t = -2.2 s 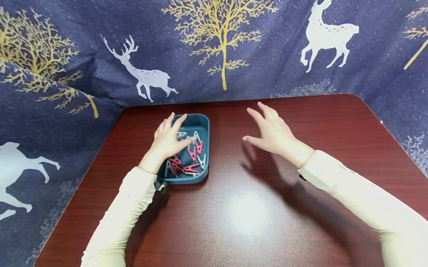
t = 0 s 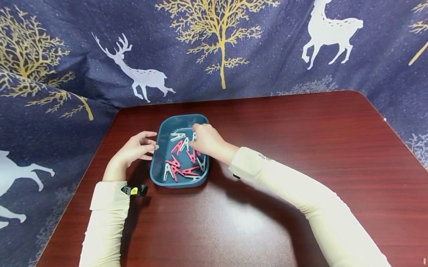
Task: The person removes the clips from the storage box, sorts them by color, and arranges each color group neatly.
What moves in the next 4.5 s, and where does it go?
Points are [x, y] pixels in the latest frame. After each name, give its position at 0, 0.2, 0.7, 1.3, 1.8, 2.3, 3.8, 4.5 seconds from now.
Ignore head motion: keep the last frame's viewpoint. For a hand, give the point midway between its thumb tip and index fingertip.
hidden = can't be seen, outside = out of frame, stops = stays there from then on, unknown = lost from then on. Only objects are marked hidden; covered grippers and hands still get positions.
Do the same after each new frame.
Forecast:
pink clothespin: [199, 154] hidden hidden hidden hidden hidden [190, 155] [191, 155]
right hand: [189, 136] [188, 137] [187, 145] [187, 148] [187, 146] [187, 147] [187, 143] [187, 142]

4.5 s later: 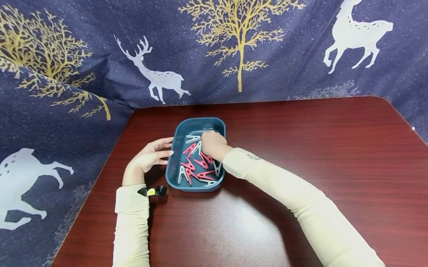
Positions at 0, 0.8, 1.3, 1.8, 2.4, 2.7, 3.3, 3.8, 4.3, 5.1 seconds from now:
pink clothespin: [207, 158] [206, 158] [204, 158] [207, 152] [214, 145] [222, 141] [238, 136] [251, 137] stops
right hand: [202, 145] [202, 145] [202, 146] [205, 144] [214, 138] [221, 134] [238, 130] [251, 132] stops

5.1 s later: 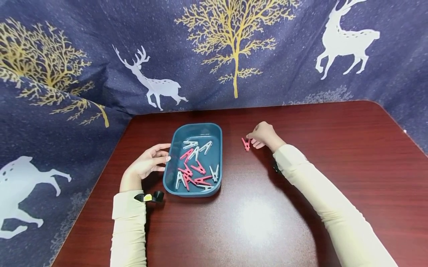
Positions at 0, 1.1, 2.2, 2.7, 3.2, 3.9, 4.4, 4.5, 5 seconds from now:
right hand: [249, 138] [251, 139] [229, 143] [212, 154] [200, 164] [194, 177] [200, 179] stops

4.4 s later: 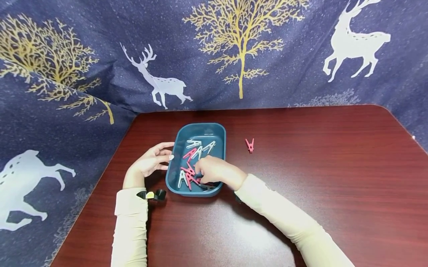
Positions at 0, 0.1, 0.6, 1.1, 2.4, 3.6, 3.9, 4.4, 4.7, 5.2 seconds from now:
pink clothespin: [202, 181] [202, 181] [201, 180] [201, 179] [203, 179] [198, 167] [197, 162] [197, 158] [201, 154] [214, 144]
right hand: [203, 179] [204, 178] [205, 177] [205, 179] [208, 177] [195, 165] [195, 161] [196, 156] [200, 151] [214, 140]

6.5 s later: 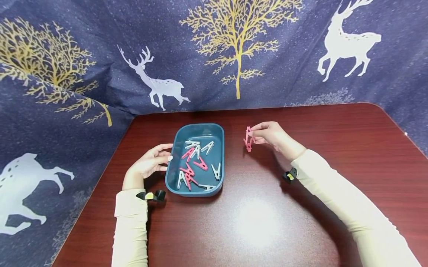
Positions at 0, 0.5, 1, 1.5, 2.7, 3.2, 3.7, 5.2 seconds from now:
pink clothespin: [249, 135] [257, 141] [257, 145] stops
right hand: [250, 132] [258, 139] [259, 143] [258, 144] [258, 138] [246, 131] [226, 132] [198, 167]

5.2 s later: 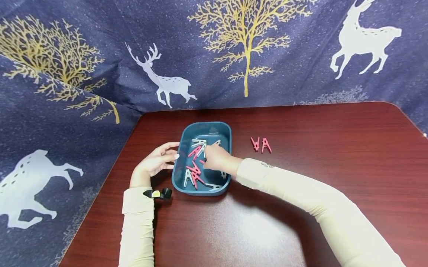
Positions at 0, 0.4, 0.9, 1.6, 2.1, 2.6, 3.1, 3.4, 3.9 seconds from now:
pink clothespin: [203, 162] [204, 164] [204, 163] [204, 164] [204, 163] [203, 160] [205, 154] [209, 150] [218, 146]
right hand: [205, 166] [206, 165] [205, 164] [205, 165] [207, 165] [206, 164] [202, 155] [205, 151] [219, 144]

